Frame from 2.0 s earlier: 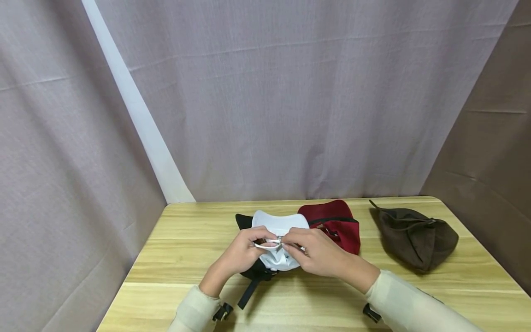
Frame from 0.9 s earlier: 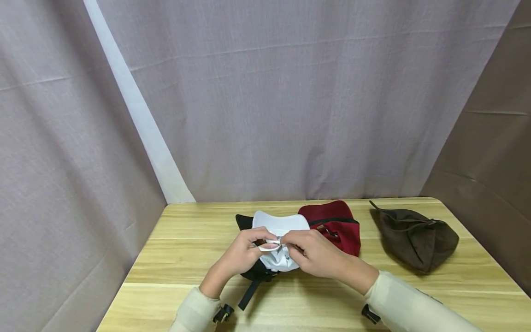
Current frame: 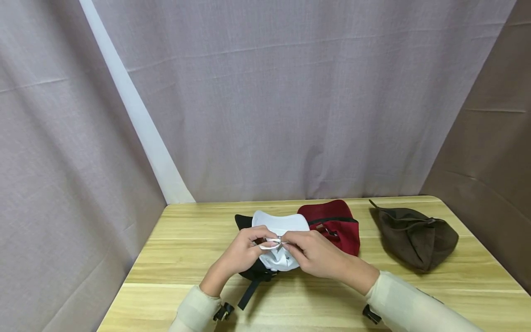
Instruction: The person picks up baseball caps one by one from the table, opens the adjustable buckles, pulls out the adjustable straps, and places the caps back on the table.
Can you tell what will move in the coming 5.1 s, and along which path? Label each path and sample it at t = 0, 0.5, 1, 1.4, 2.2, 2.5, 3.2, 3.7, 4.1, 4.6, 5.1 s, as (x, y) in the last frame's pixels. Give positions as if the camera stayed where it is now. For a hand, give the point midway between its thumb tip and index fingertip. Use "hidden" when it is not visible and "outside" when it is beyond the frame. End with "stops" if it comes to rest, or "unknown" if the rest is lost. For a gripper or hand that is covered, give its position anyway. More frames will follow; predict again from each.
left hand: (287, 244) (288, 244) (289, 244) (289, 245) (288, 244) (287, 244) (286, 244) (282, 244) (284, 242) (265, 227) (267, 236)
right hand: (291, 246) (292, 246) (294, 246) (294, 244) (292, 245) (291, 245) (292, 241) (299, 232) (302, 233) (306, 225) (307, 226)

